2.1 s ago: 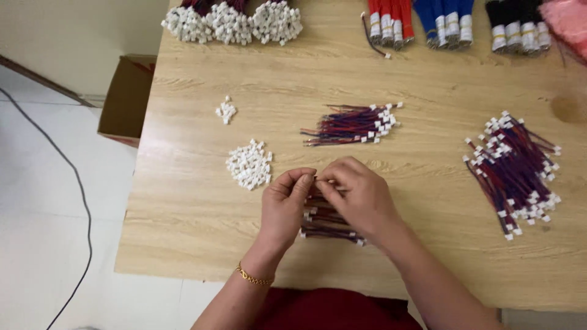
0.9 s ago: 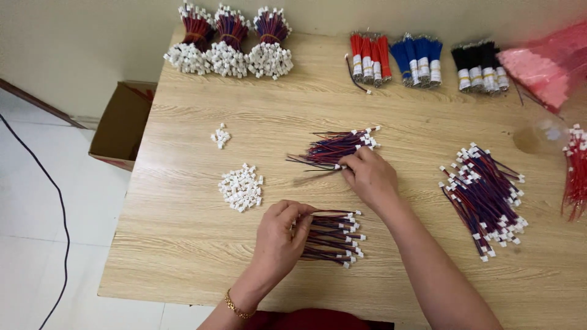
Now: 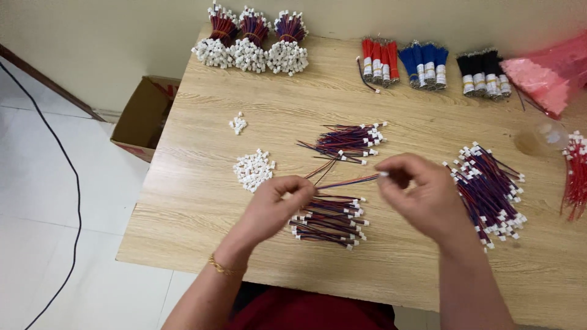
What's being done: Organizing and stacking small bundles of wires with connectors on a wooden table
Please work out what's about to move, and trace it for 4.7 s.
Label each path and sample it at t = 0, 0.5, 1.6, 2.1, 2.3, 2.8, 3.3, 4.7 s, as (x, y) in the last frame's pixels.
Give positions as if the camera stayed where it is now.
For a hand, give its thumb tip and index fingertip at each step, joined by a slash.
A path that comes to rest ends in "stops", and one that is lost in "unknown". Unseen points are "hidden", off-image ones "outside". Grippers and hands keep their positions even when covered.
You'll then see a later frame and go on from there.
red and blue wire with white connectors: (348, 182) (323, 192) (320, 191) (316, 192) (317, 193) (317, 193) (317, 195) (322, 189)
left hand: (312, 190)/(318, 194) (317, 195)/(319, 197) (308, 190)/(311, 192) (306, 188)/(308, 190) (307, 189)/(312, 189) (306, 191)/(312, 191) (307, 191)/(311, 193) (290, 166)/(293, 159)
right hand: (378, 183)/(377, 168) (325, 191)/(326, 190) (324, 193)/(321, 195) (318, 193)/(317, 191) (319, 194)/(319, 195) (318, 194)/(320, 194) (316, 196)/(320, 195) (320, 192)/(323, 192)

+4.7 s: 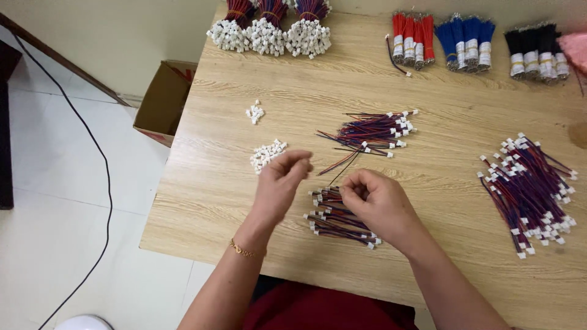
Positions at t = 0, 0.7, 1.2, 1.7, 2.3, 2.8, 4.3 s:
red and blue wire with white connectors: (343, 189) (341, 199) (341, 200) (337, 201) (336, 199) (343, 198) (356, 188)
left hand: (309, 162)/(312, 155) (323, 190)/(331, 187) (324, 194)/(331, 189) (330, 193)/(334, 190) (321, 185)/(328, 183) (323, 187)/(330, 185) (317, 184)/(319, 180)
right hand: (341, 192)/(344, 191) (346, 205)/(348, 206) (345, 204)/(347, 206) (337, 203)/(341, 206) (336, 208)/(334, 205) (343, 201)/(346, 207) (364, 146)/(361, 142)

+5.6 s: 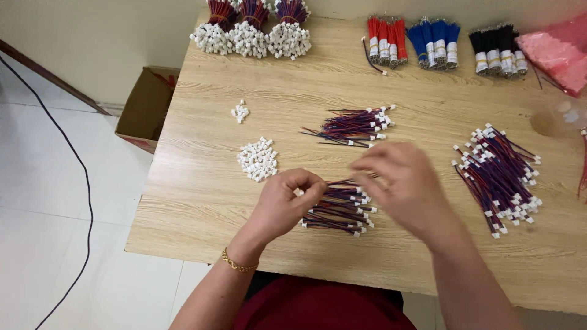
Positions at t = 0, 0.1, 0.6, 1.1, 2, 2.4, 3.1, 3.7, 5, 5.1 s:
red and blue wire with white connectors: (341, 182) (335, 183) (334, 182) (329, 181) (328, 170) (328, 167) (330, 183) stops
left hand: (322, 185)/(325, 189) (327, 186)/(328, 190) (312, 175)/(318, 177) (317, 182)/(319, 184) (273, 141)/(267, 134) (282, 140)/(280, 137) (316, 179)/(321, 172) (319, 182)/(322, 176) (318, 178)/(321, 174) (317, 178)/(322, 174)
right hand: (356, 176)/(352, 168) (338, 181)/(335, 179) (338, 188)/(338, 186) (335, 185)/(333, 186) (329, 174)/(328, 175) (331, 171)/(330, 173) (330, 186)/(335, 187) (331, 187)/(335, 187) stops

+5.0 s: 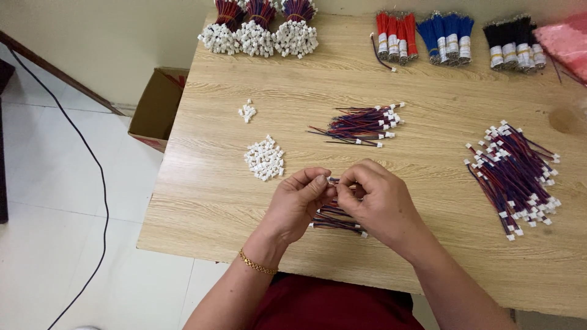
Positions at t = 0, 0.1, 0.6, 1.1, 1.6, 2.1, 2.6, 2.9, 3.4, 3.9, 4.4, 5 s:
red and blue wire with white connectors: (354, 143) (354, 143) (354, 143) (354, 143) (354, 144) (356, 141) (365, 141) (347, 171) (361, 171) (340, 184) (347, 179) (339, 179)
left hand: (324, 178)/(328, 174) (323, 178)/(328, 173) (328, 180)/(331, 175) (315, 185)/(317, 182) (312, 181)/(316, 175) (318, 186)/(322, 179) (335, 184)/(327, 158) (360, 179)/(357, 154) (327, 186)/(333, 187) (326, 187)/(330, 188) (315, 176)/(323, 177) (324, 180)/(329, 181)
right hand: (338, 186)/(343, 188) (340, 184)/(343, 186) (341, 181)/(346, 187) (362, 163)/(360, 156) (380, 152)/(385, 146) (381, 151)/(384, 146) (396, 144)/(395, 134) (363, 172)/(360, 165) (389, 166)/(390, 153) (343, 180)/(340, 173) (351, 180)/(350, 179) (346, 181)/(342, 184)

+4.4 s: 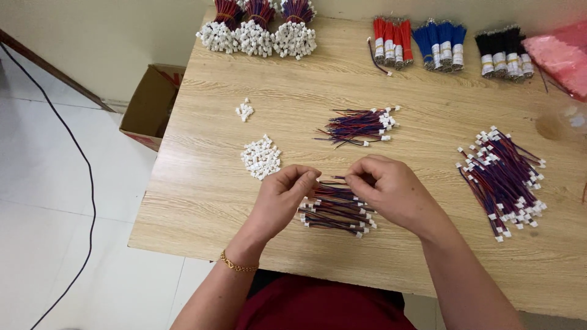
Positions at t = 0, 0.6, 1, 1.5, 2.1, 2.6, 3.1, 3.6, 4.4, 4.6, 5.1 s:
red and blue wire with white connectors: (345, 178) (337, 178) (333, 180) (335, 181) (329, 187) (333, 182) (334, 179) (332, 191) stops
left hand: (313, 174)/(321, 176) (322, 179)/(326, 180) (321, 178)/(323, 176) (320, 180)/(326, 180) (322, 186)/(325, 187) (280, 156)/(276, 148) (279, 150)/(278, 148) (311, 178)/(322, 179) (316, 184)/(325, 187) (315, 184)/(324, 187) (320, 191)/(327, 187)
right hand: (349, 179)/(348, 178) (344, 180)/(340, 183) (337, 180)/(333, 179) (336, 183)/(339, 186) (333, 191)/(333, 191) (334, 192)/(336, 193) (334, 185)/(337, 186) (332, 196)/(337, 195) (335, 200)/(338, 200) stops

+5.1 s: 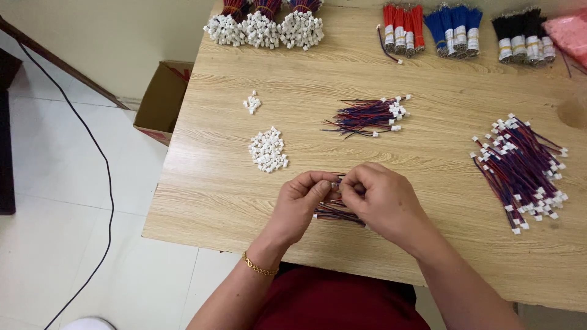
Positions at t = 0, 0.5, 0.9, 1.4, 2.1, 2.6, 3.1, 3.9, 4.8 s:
red and blue wire with white connectors: (339, 184) (337, 182) (333, 179) (337, 177) (338, 177) (342, 174) (351, 175) stops
red and blue wire with white connectors: (350, 132) (350, 132) (350, 132) (350, 132) (350, 132) (350, 132) (355, 130) (358, 169) (365, 163)
small white connector housing: (333, 185) (331, 181) (329, 178) (328, 176) (330, 177) (324, 173) (325, 170) hidden hidden
left hand: (328, 182)/(334, 178) (329, 180)/(334, 177) (324, 175)/(331, 173) (321, 173)/(329, 169) (323, 175)/(330, 172) (322, 174)/(325, 170) (321, 173)/(323, 165) (359, 172)/(368, 164) (329, 177)/(329, 187)
right hand: (344, 188)/(347, 190) (338, 185)/(341, 188) (337, 179)/(335, 179) (337, 184)/(339, 185) (342, 180)/(346, 182) (355, 163)/(355, 158) (374, 141)/(377, 135) (371, 173)/(368, 168) (400, 157)/(402, 152)

